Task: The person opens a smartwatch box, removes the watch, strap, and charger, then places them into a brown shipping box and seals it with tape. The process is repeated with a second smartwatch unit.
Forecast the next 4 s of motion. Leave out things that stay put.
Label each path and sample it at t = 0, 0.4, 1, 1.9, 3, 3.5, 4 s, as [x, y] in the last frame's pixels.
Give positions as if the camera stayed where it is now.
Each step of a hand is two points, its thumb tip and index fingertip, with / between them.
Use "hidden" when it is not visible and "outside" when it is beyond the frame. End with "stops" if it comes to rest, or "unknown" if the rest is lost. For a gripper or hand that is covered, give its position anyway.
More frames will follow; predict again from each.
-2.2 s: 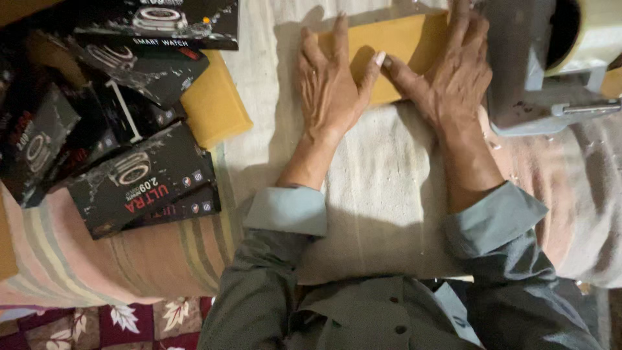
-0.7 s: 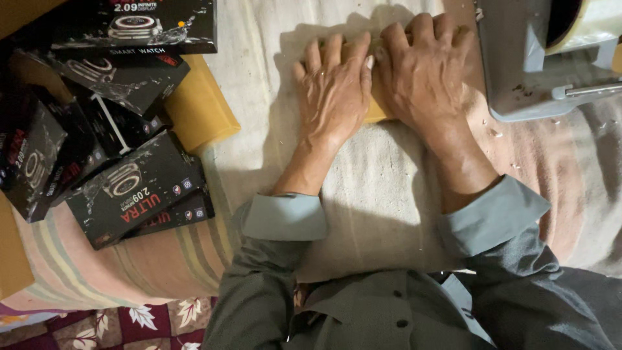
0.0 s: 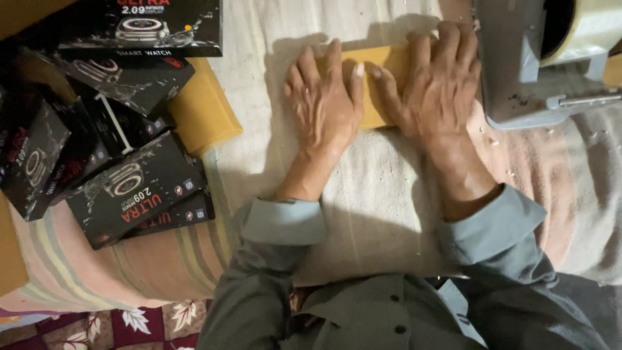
brown cardboard shipping box: [379, 87] [382, 84] [382, 88] [385, 83] [380, 87] [382, 84] [389, 63]
left hand: [356, 68]/[332, 41] [365, 76]/[332, 38] [368, 101]/[351, 40] [361, 74]/[349, 37] [343, 72]/[341, 40] [368, 66]/[342, 41] [366, 66]/[333, 23]
right hand: [382, 68]/[417, 37] [382, 71]/[425, 26] [377, 111]/[406, 29] [403, 60]/[419, 29] [416, 53]/[421, 40] [385, 60]/[423, 38] [382, 51]/outside

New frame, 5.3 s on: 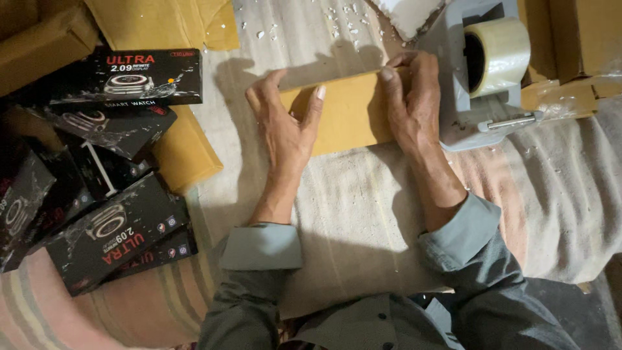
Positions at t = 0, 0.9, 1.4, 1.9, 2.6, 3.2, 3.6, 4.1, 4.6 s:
brown cardboard shipping box: [345, 113] [468, 109] hidden hidden hidden hidden hidden hidden hidden
black smartwatch box sleeve: [131, 77] [131, 77] [131, 77] [131, 77] [279, 79] [311, 103] [305, 113] [285, 117] [298, 123]
left hand: [318, 91]/[281, 72] [303, 69]/[308, 76] [316, 79]/[313, 80] [327, 94]/[317, 93] [272, 71]/[309, 74] [315, 87]/[313, 85] [317, 106]/[311, 97] [322, 117]/[285, 104] [303, 114]/[284, 82]
right hand: [384, 68]/[395, 63] [552, 107]/[570, 88] outside unknown

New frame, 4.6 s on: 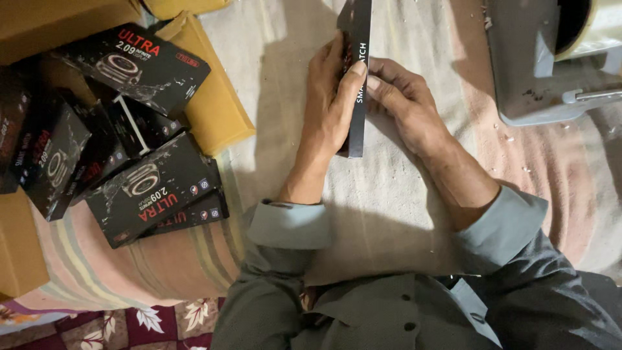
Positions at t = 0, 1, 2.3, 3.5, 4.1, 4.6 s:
black smartwatch box sleeve: [357, 78] [349, 79] [282, 82] [292, 125] stops
white plastic tray: hidden [368, 79] [338, 74] [413, 78] [251, 55] [259, 55]
white charging cable: hidden hidden [312, 82] hidden [342, 94] [370, 84]
left hand: [360, 68]/[339, 31] [352, 70]/[327, 29] [319, 91]/[287, 59] [350, 65]/[346, 50] [282, 60]/[261, 50] [283, 56]/[267, 49]
right hand: [371, 83]/[355, 67] [391, 84]/[394, 46] [361, 140]/[369, 80] [435, 88]/[448, 55] [365, 133]/[352, 106] [368, 91]/[373, 77]

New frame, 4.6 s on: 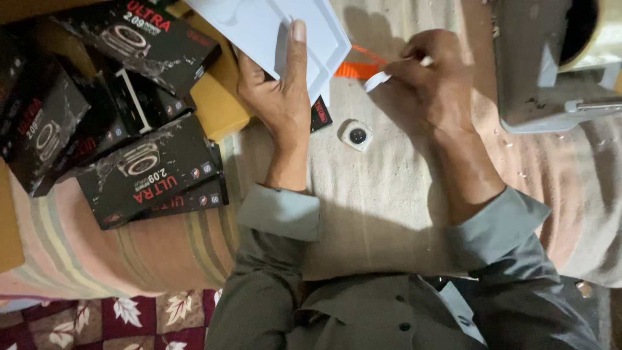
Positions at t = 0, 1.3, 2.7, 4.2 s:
white plastic tray: [277, 34] [384, 69] [308, 55] [354, 67]
smartwatch body: [357, 135] [357, 135] [357, 135] [457, 48]
white charging cable: [387, 75] [422, 73] [304, 73] [346, 97]
orange strap with holes: [367, 53] hidden [398, 72] hidden
left hand: [303, 37]/[285, 28] [368, 63]/[361, 64] [286, 42]/[289, 35] [340, 51]/[340, 47]
right hand: [383, 83]/[390, 68] [425, 77]/[427, 71] [425, 76]/[425, 57] [476, 47]/[447, 52]

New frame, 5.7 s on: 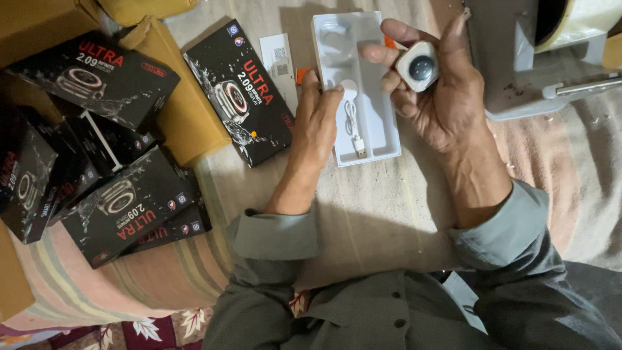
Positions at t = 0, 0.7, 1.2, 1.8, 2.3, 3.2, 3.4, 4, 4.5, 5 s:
smartwatch body: [419, 67] [454, 64] [428, 64] [412, 61] [406, 72] [412, 70] [411, 62] [398, 48] [410, 56] [402, 52]
left hand: [336, 90]/[336, 79] [338, 93]/[339, 82] [339, 92]/[339, 83] [336, 92]/[331, 67] [338, 93]/[337, 67] [340, 91]/[340, 67] [340, 92]/[340, 68] [340, 93]/[340, 71] [340, 94]/[342, 75] [344, 94]/[347, 78]
right hand: [470, 16]/[393, 31] [474, 29]/[435, 53] [407, 71]/[407, 43] [422, 60]/[401, 24] [465, 33]/[377, 55] [457, 29]/[387, 56] [447, 31]/[396, 55] [411, 71]/[404, 19] [417, 60]/[436, 4] [402, 66]/[407, 21]

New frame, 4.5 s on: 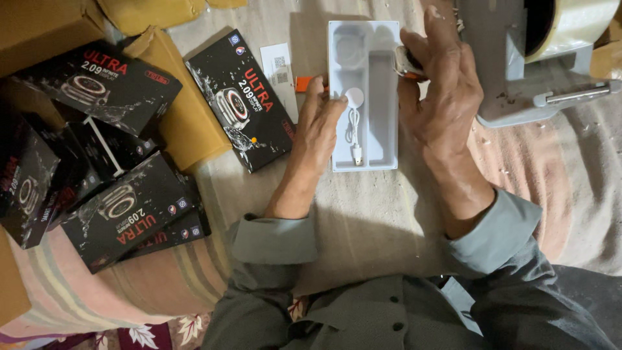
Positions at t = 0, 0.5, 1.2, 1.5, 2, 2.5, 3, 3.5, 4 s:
white plastic tray: [363, 96] [365, 98] [377, 116] [374, 118] [374, 119] [375, 117] [375, 127] [375, 122] [327, 109]
smartwatch body: [409, 63] [401, 59] [407, 54] [399, 61] [372, 85] [411, 50] [385, 71] [354, 73] [299, 64]
white charging cable: [354, 123] [355, 125] [366, 144] [363, 141] [359, 142] [362, 139] [360, 155] [365, 151] [327, 134]
left hand: [340, 100]/[342, 81] [345, 100]/[347, 85] [358, 113]/[354, 97] [352, 95]/[339, 68] [355, 91]/[360, 83] [353, 98]/[330, 79] [360, 110]/[349, 77] [350, 108]/[342, 68] [304, 96]/[291, 63]
right hand: [416, 68]/[434, 15] [401, 73]/[406, 30] [402, 74]/[421, 19] [390, 75]/[434, 4] [379, 92]/[414, 22] [423, 50]/[429, 38] [400, 71]/[408, 55] [382, 72]/[387, 65] [420, 64]/[423, 50]

